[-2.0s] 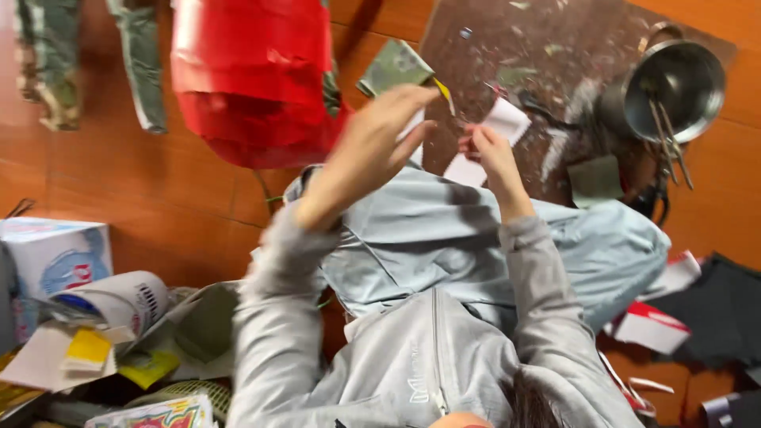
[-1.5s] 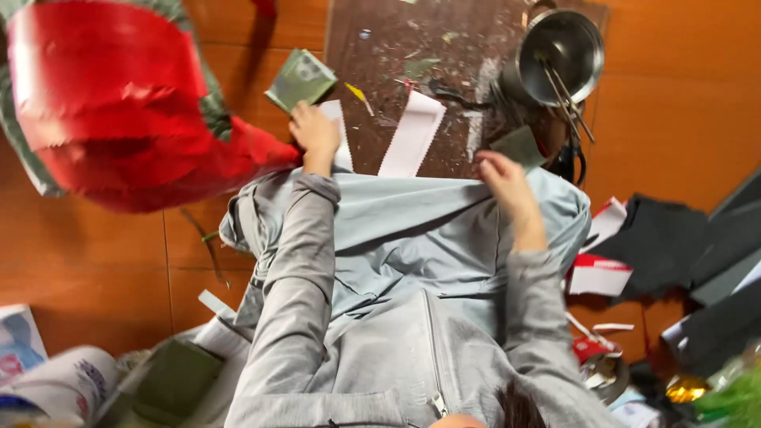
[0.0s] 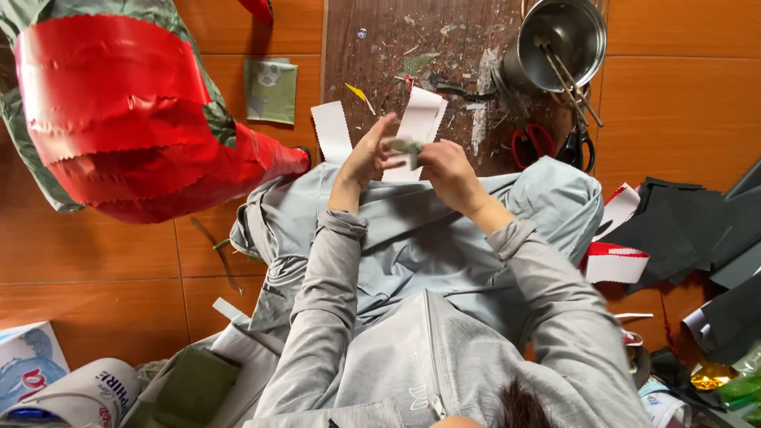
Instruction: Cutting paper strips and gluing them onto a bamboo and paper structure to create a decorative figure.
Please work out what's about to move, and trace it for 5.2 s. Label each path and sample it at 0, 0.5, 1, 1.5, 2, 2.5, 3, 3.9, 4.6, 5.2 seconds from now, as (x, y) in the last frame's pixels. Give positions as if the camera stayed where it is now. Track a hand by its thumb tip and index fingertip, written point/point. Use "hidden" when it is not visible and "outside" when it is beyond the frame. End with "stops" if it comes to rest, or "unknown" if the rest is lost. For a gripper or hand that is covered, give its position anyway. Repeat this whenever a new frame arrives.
bamboo animal figure with red and green paper: (117, 83) (117, 83) (117, 83) (117, 83) (117, 83) (117, 83) (117, 83) (117, 83) (100, 97) (236, 42)
green paper piece: (405, 150) (408, 117) (385, 117) (375, 119) (377, 116) (378, 118) (375, 121) (343, 185) outside outside
wooden glue stick: (573, 88) (573, 88) (569, 66) (411, 136) (397, 160) (408, 138) (412, 133) (523, 99) stops
left hand: (384, 119)/(399, 118) (396, 137)/(397, 129) (378, 131)/(382, 127) (377, 134)/(380, 128) (370, 125)/(380, 124) (369, 130)/(379, 128) (366, 130)/(375, 127) (370, 140)/(368, 137) (207, 332)/(201, 318) (188, 294)/(178, 286)
right hand: (425, 171)/(414, 160) (484, 98)/(485, 91) (579, 105)/(571, 99) (445, 159)/(436, 147) (433, 187)/(424, 176) (430, 171)/(426, 155) (442, 162)/(438, 157) (506, 98)/(495, 95) (248, 213)/(236, 185) (346, 167)/(335, 142)

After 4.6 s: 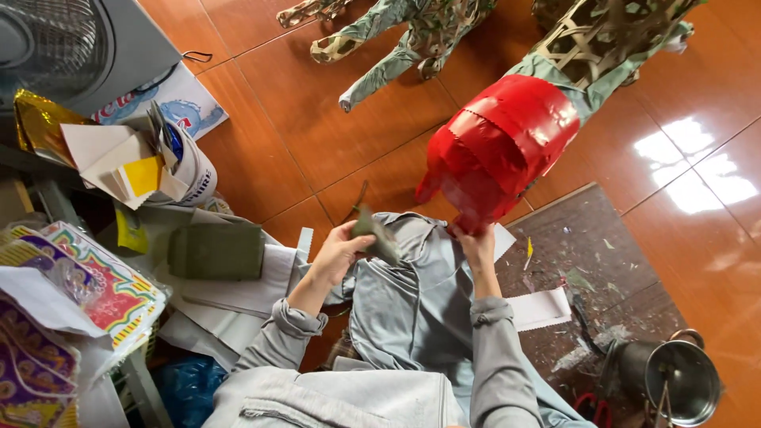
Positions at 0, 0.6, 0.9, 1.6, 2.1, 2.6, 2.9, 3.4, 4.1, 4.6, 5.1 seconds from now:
bamboo animal figure with red and green paper: (529, 113) (605, 184) (631, 215) (632, 222) (613, 205) (607, 205) (609, 207) (609, 205) (611, 211) (616, 237) (621, 267)
green paper piece: (375, 235) (390, 201) (510, 136) (631, 119) (607, 110) (617, 106) (613, 108) (613, 113) (613, 114) hidden hidden
left hand: (372, 240)/(378, 229) (396, 212)/(398, 202) (505, 172)/(517, 133) (623, 160)/(625, 121) (593, 133)/(606, 104) (610, 129)/(619, 92) (611, 141)/(616, 96) (626, 153)/(624, 87) (635, 129)/(616, 79) (489, 232)/(502, 204) (496, 287)/(503, 248)
right hand: (452, 224)/(471, 208) (526, 288)/(538, 270) (541, 300)/(553, 285) (582, 314)/(590, 300) (714, 247)/(719, 218) (634, 209)/(657, 177) (632, 209)/(661, 175) (632, 207)/(663, 170) (635, 204)/(666, 170) unknown

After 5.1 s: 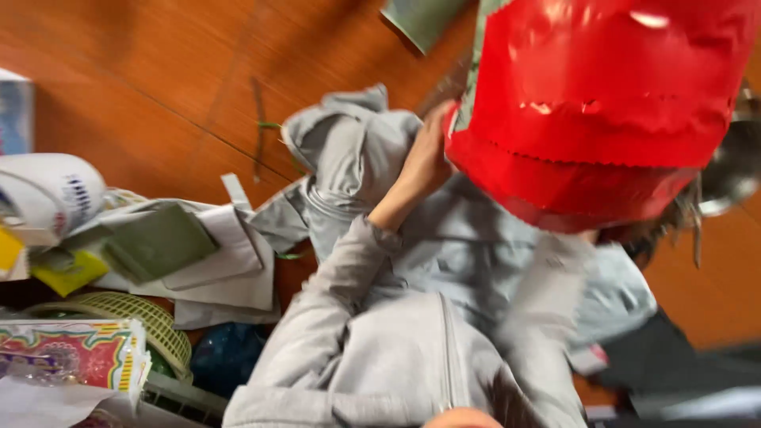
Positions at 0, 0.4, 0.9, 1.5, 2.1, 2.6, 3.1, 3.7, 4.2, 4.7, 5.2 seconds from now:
bamboo animal figure with red and green paper: (601, 83) (582, 38) outside outside outside stops
short white paper strip: hidden hidden (482, 118) (482, 118) (468, 109) (461, 105) (525, 145) (554, 179) stops
stack of long white serrated paper strips: (498, 159) (498, 159) (498, 159) (498, 159) (498, 159) (498, 159) (498, 159) (492, 141) (502, 143) (510, 123) (500, 114)
left hand: (464, 151)/(454, 104) (427, 133)/(421, 105) (353, 19)/(359, 8) (321, 44)/(309, 35) (487, 68)/(487, 62) (451, 100)/(457, 100) (514, 158)/(521, 144) (459, 189)/(449, 176) (475, 166)/(473, 136) (479, 149)/(477, 129) (475, 147)/(474, 123)
right hand: (497, 28)/outside (422, 75)/(436, 30) (395, 109)/(406, 73) (401, 108)/(429, 65) (422, 159)/(422, 149) (442, 162)/(439, 158) (548, 163)/(584, 136) (476, 201)/(479, 204) (462, 195)/(465, 192) (513, 168)/(497, 166) (560, 136)/(586, 114)

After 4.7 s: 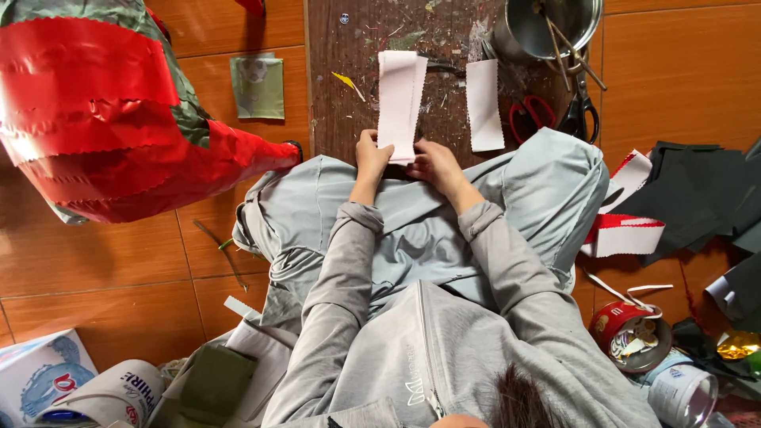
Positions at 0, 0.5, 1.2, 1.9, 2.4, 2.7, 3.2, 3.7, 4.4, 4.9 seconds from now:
wooden glue stick: (571, 50) (571, 50) (547, 56) (376, 84) (392, 191) (397, 187) (359, 93) (357, 103) (544, 76) (544, 76)
wooden glue stick: (556, 50) (556, 50) (538, 56) (371, 85) (389, 194) (395, 190) (354, 94) (353, 104) (541, 78) (541, 78)
stack of long white serrated paper strips: (401, 105) (386, 108) (391, 107) (374, 108) (368, 108) (365, 106) (365, 107) (369, 114) (391, 111) (384, 109)
left hand: (392, 145)/(378, 132) (383, 148)/(368, 133) (377, 146)/(367, 137) (377, 151)/(376, 144) (367, 140)/(377, 134) (365, 138)/(376, 134) (370, 145)/(380, 140) (372, 152)/(382, 147) (396, 139)/(394, 133) (402, 149)/(398, 136)
right hand: (422, 139)/(412, 146) (427, 88)/(428, 58) (559, 91)/(555, 87) (412, 130)/(403, 97) (435, 227)/(424, 202) (439, 225)/(431, 198) (394, 131)/(387, 103) (395, 140)/(379, 126) (442, 151)/(438, 134) (413, 144)/(412, 139)

